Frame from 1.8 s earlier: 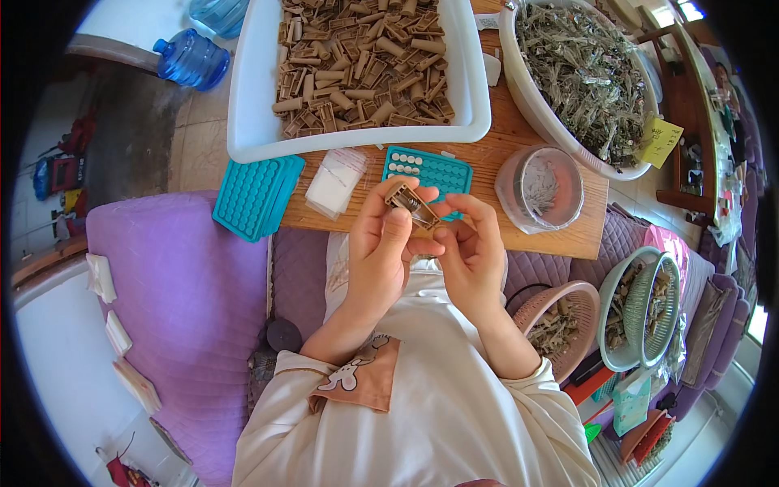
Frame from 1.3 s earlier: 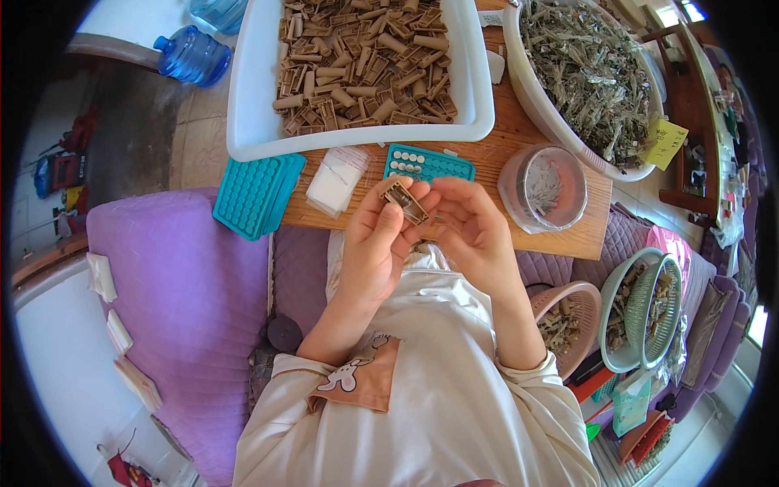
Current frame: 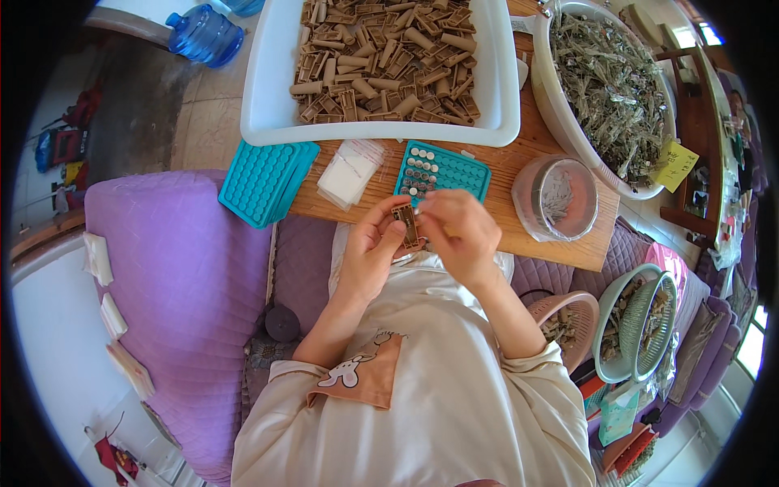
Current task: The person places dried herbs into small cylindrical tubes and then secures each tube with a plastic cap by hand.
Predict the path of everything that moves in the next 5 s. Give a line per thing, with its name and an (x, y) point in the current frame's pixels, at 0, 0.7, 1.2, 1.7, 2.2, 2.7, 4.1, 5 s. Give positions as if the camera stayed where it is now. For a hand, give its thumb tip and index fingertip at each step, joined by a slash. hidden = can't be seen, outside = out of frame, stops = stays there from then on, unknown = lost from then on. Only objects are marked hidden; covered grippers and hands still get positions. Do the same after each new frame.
brown tube half with LED insert: (407, 226) (400, 228) (404, 230) (403, 226) (415, 230) (430, 251) (413, 224) (436, 255)
brown tube cover half: hidden hidden hidden hidden hidden hidden (471, 208) (439, 243)
silver button battery: (416, 211) (399, 222) hidden hidden hidden hidden hidden hidden
silver button battery: hidden hidden hidden (439, 200) (418, 225) hidden hidden hidden
left hand: (401, 221)/(408, 198) (397, 222)/(407, 206) (400, 222)/(412, 207) (399, 221)/(410, 204) (417, 233)/(428, 218) (428, 249)/(444, 234) (406, 236)/(403, 193) (454, 269)/(451, 229)
right hand: (428, 213)/(431, 204) (441, 195)/(442, 184) (428, 220)/(428, 205) (444, 206)/(449, 193) (431, 234)/(431, 225) (432, 181)/(420, 156) (475, 224)/(481, 204) (418, 263)/(418, 247)

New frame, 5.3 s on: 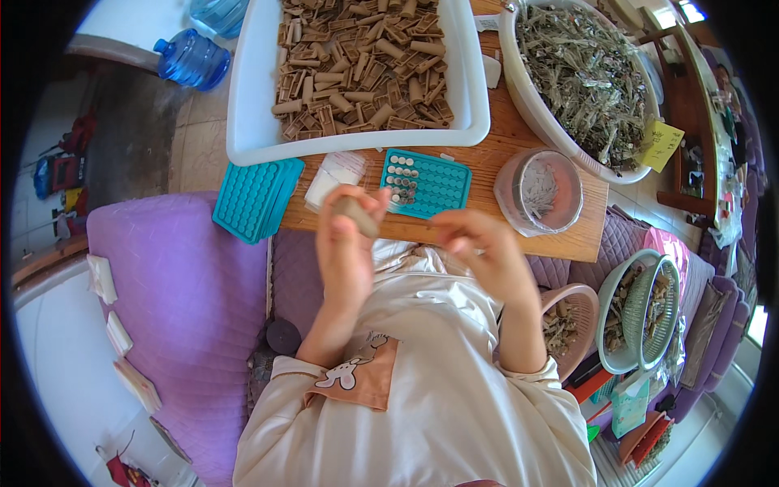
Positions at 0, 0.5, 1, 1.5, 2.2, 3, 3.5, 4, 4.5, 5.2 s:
brown tube half with LED insert: (355, 217) (347, 209) (381, 213) (406, 231) (429, 246) (444, 256) (437, 253) (443, 260) (554, 288) hidden
brown tube cover half: (358, 214) (350, 207) (384, 212) (408, 231) (431, 246) (446, 256) (440, 253) (445, 260) (555, 288) hidden
white plastic pull tab: hidden hidden hidden hidden (501, 218) (438, 242) (428, 240) (459, 256) hidden hidden
left hand: (337, 225)/(359, 191) (325, 200)/(350, 179) (365, 212)/(377, 186) (386, 216)/(414, 204) (416, 226)/(442, 222) (446, 250)/(454, 239) (442, 241)/(447, 241) (450, 251)/(458, 245) (460, 200)/(460, 180) (379, 81)/(369, 71)
right hand: (451, 237)/(444, 219) (532, 179)/(531, 167) (529, 184)/(530, 176) (558, 188)/(560, 186) (518, 222)/(522, 221) (469, 254)/(470, 248) (457, 249)/(455, 243) (469, 255)/(466, 247) (561, 303)/(562, 286) (532, 42)/(537, 29)

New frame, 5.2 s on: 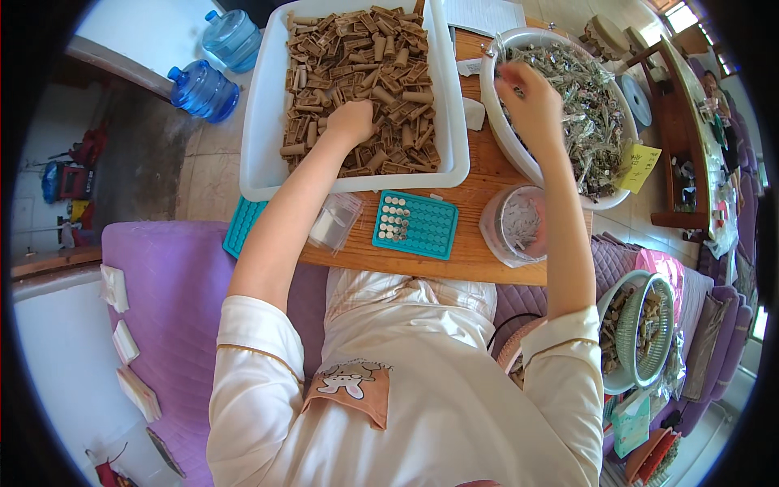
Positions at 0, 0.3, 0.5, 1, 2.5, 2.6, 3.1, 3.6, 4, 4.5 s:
brown tube half shell: hidden hidden hidden (369, 103) (423, 249) (409, 249) (408, 257) (426, 265) (418, 266) (415, 267)
small LED circuit insert: hidden hidden hidden (620, 46) (428, 257) (412, 258) (411, 264) (428, 271) stops
left hand: (373, 127)/(364, 118) (373, 133)/(366, 117) (379, 133)/(372, 114) (374, 113)/(375, 96) (427, 274)/(428, 221) (419, 275)/(418, 219) (396, 260)/(420, 228) (437, 280)/(436, 251) (438, 293)/(421, 255) (436, 297)/(415, 256)
right hand: (503, 86)/(508, 72) (473, 61)/(479, 52) (508, 50)/(511, 45) (646, 53)/(643, 42) (436, 266)/(444, 261) (427, 272)/(430, 261) (422, 284)/(414, 268) (431, 281)/(435, 261) (438, 273)/(439, 261) (429, 272)/(429, 265)

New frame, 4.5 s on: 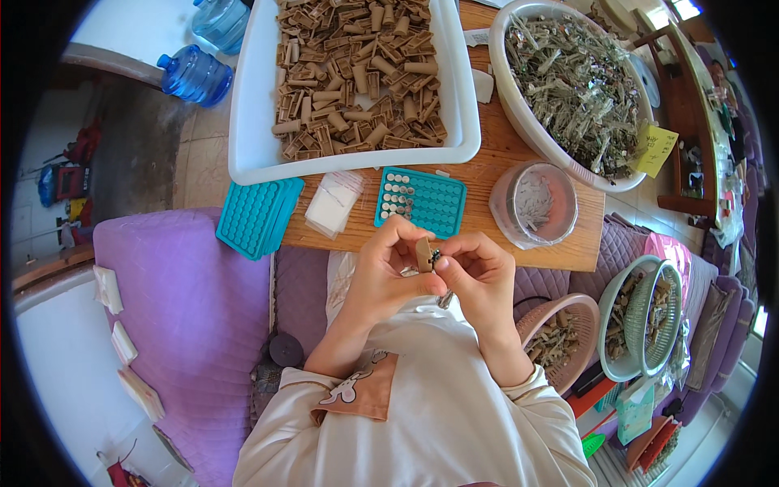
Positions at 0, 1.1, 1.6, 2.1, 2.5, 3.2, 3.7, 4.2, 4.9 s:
brown tube half shell: (425, 254) (401, 244) (400, 236) (406, 247) (381, 247) (386, 249) (376, 251) (386, 254) (364, 265)
small LED circuit insert: (437, 259) (409, 255) (404, 242) (408, 251) (383, 251) (380, 253) (377, 255) (386, 255) (365, 266)
left hand: (448, 288)/(424, 242) (393, 253)/(402, 218) (384, 238)/(403, 212) (412, 256)/(413, 233) (386, 248)/(386, 229) (388, 251)/(390, 227) (376, 246)/(381, 226) (387, 257)/(390, 231) (364, 261)/(370, 244)
right hand: (440, 259)/(440, 252) (427, 262)/(436, 246) (428, 261)/(438, 231) (408, 254)/(410, 228) (411, 211)/(410, 189) (399, 245)/(397, 237) (418, 205)/(416, 191) (411, 240)/(411, 233) (415, 229)/(414, 219)

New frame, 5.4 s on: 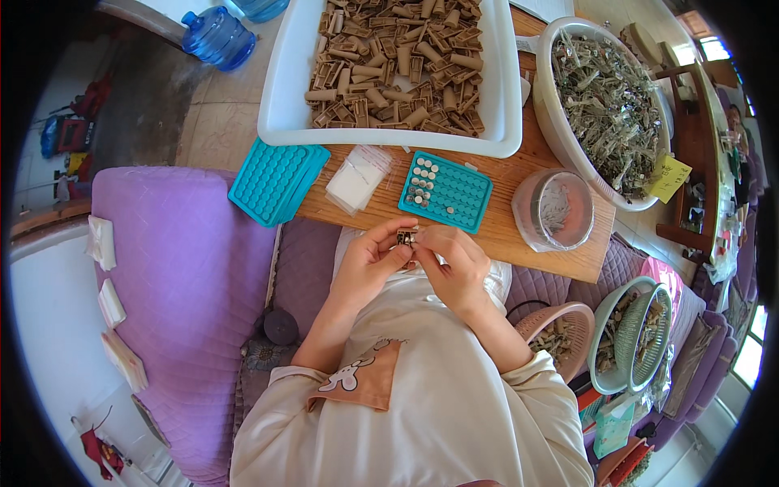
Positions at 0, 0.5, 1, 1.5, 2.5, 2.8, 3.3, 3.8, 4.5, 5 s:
brown tube half shell: (405, 241) (421, 259) (390, 249) (383, 247) (377, 239) (386, 234) (389, 215) (418, 224) (445, 231) (439, 230)
brown tube cover half: hidden hidden hidden hidden (403, 82) (438, 54) (454, 164) (440, 222) (462, 231) (444, 223)
small LED circuit insert: (388, 248) (390, 249) (391, 251) (384, 248) (378, 241) (388, 235) (392, 218) (426, 231) hidden hidden
left hand: (408, 248)/(413, 222) (425, 267)/(433, 250) (390, 246)/(400, 232) (387, 241)/(398, 228) (379, 233)/(388, 219) (384, 222)/(395, 212) (373, 217)/(381, 186) (417, 241)/(412, 198) (448, 248)/(445, 207) (450, 246)/(442, 199)
right hand: (424, 244)/(429, 239) (433, 257)/(435, 223) (426, 77)/(421, 71) (400, 49)/(381, 32) (405, 77)/(402, 69) (446, 35)/(435, 37) (473, 163)/(456, 117) (442, 238)/(452, 210) (455, 244)/(471, 225) (436, 245)/(458, 226)

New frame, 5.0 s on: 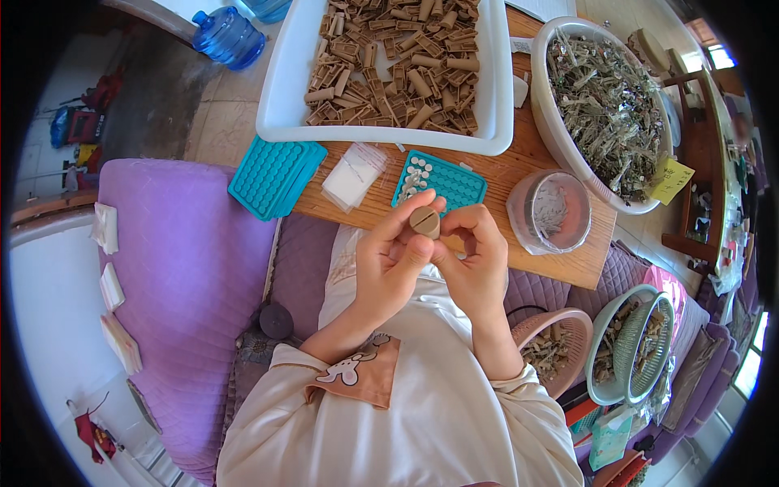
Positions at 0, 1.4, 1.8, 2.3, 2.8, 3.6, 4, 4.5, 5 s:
brown tube half shell: (422, 225) (421, 229) (418, 213) (417, 212) (432, 222) (450, 249) (450, 247) (456, 244) (458, 249)
brown tube cover half: (427, 218) (425, 227) (422, 212) (421, 210) (436, 221) (453, 249) (454, 248) (459, 245) (460, 249)
left hand: (430, 240)/(426, 195) (389, 213)/(434, 203) (400, 209)/(423, 191) (399, 203)/(419, 190) (419, 213)/(438, 201) (442, 238)/(462, 227) (445, 238)/(464, 228) (451, 230)/(469, 229) (457, 234)/(470, 237)
right hand: (421, 241)/(443, 222) (418, 250)/(435, 254) (464, 250)/(463, 239) (557, 198)/(552, 187) (554, 200)/(553, 193) (481, 243)/(482, 242) (479, 245)/(481, 244) (478, 236)/(481, 233) (475, 240)/(479, 237)

